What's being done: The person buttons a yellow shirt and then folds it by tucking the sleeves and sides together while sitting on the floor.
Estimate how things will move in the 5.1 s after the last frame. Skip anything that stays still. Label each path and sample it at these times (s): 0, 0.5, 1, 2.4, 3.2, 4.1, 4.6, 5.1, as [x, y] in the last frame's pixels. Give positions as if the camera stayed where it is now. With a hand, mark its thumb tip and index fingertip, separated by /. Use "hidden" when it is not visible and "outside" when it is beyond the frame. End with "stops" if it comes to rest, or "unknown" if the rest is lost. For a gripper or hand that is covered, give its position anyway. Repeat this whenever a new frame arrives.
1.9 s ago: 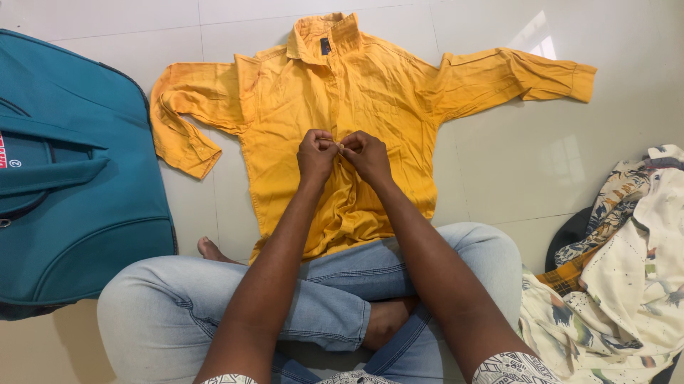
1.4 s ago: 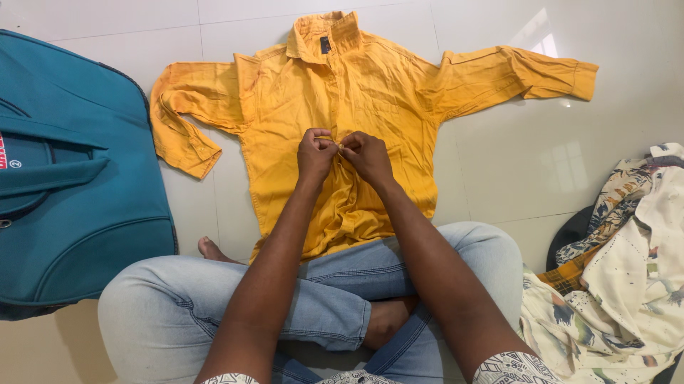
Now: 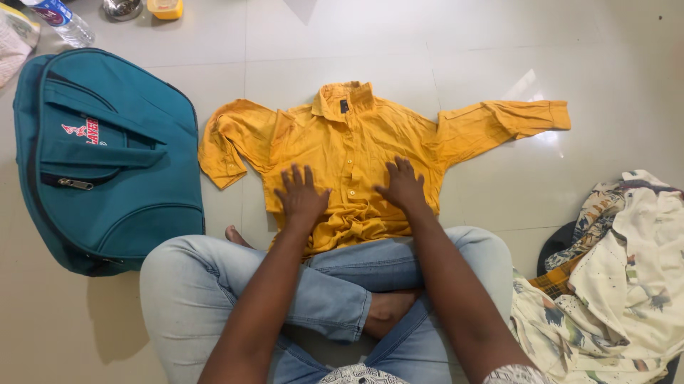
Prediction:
yellow long-sleeved shirt: [351, 169] [353, 166] [356, 156] [356, 153] [355, 157] [355, 155] stops
left hand: [331, 189]/[306, 164] [345, 194]/[323, 164] [351, 168]/[351, 165] [354, 161]/[352, 161] [349, 157]/[343, 156] [352, 161]/[349, 158] stops
right hand: [374, 189]/[388, 162] [362, 196]/[373, 159] [356, 179]/[361, 172] [360, 162]/[360, 164] [364, 167]/[362, 164] [360, 166]/[360, 158] [362, 160]/[365, 160] [358, 163]/[359, 164]

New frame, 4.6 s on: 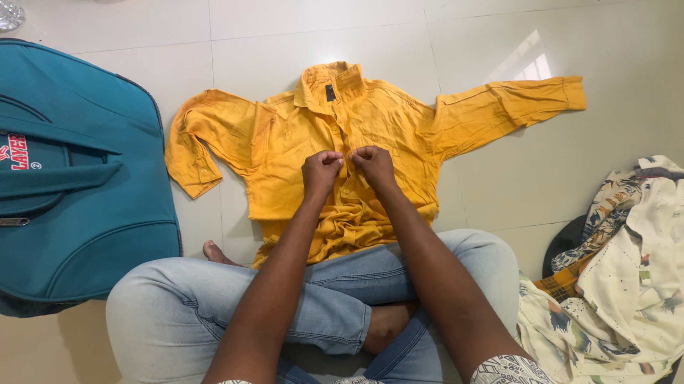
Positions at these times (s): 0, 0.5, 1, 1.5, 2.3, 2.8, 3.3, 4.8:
right hand: [351, 155]/[355, 155] [346, 160]/[348, 161] [347, 158]/[349, 159] [346, 159]/[347, 161] [347, 158]/[345, 157] [344, 159]/[347, 158] [343, 160]/[347, 160] [339, 178]/[348, 168]

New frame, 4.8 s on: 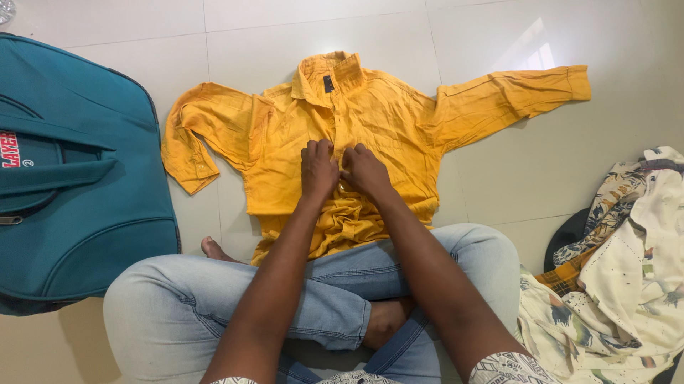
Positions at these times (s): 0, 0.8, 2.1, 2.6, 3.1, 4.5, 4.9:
yellow long-sleeved shirt: [340, 143] [341, 172] stops
left hand: [336, 161]/[330, 146] [333, 213]/[308, 178] [337, 154]/[332, 149] [335, 147]/[332, 147] [337, 145]/[325, 143] [333, 145]/[333, 140] [336, 145]/[334, 142]
right hand: [340, 174]/[349, 163] [361, 206]/[376, 165] [351, 151]/[355, 141] [354, 145]/[346, 143] [342, 143]/[340, 148] [343, 147]/[352, 134] [344, 147]/[349, 138]

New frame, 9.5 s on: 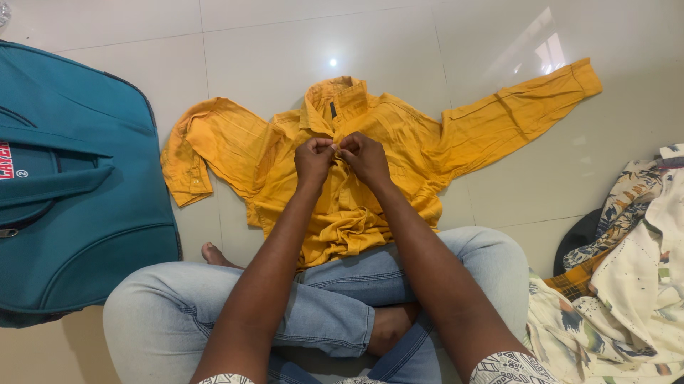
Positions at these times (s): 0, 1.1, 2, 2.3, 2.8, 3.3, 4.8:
yellow long-sleeved shirt: [342, 174] [340, 174] [329, 177] [319, 187] [323, 187] [340, 184] [364, 195]
left hand: [335, 144]/[333, 143] [332, 147]/[329, 142] [276, 159]/[250, 140] [262, 238]/[251, 216] [284, 243]/[274, 211] [285, 234]/[272, 197] [274, 204]/[264, 193]
right hand: [341, 151]/[345, 146] [340, 153]/[340, 147] [393, 208]/[393, 207] [400, 222]/[414, 198] [381, 222]/[389, 206] [369, 278]/[373, 229] [470, 199]/[468, 197]

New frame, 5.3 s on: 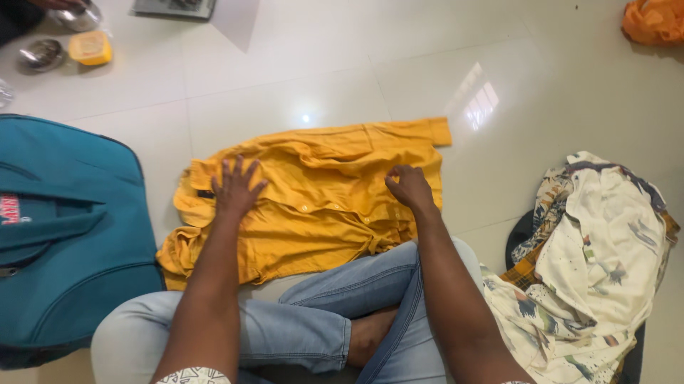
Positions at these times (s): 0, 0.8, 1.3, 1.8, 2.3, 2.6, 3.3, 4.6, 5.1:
yellow long-sleeved shirt: [315, 201] [303, 191] [309, 200] [305, 205] [300, 198] [301, 199] [292, 180] [192, 258] [281, 181]
left hand: [267, 182]/[255, 159] [251, 251]/[245, 226] [243, 274]/[242, 262] [248, 257]/[235, 221] [226, 275]/[217, 255] [239, 293]/[222, 244] [191, 213]/[189, 206] [40, 200]/[43, 189] [200, 190]/[167, 168]
right hand: [388, 180]/[391, 178] [378, 189]/[380, 178] [393, 210]/[402, 207] [373, 190]/[383, 169] [305, 284]/[300, 258] [317, 244]/[318, 237] [318, 219]/[318, 196] [322, 306]/[306, 305] [381, 160]/[393, 149]

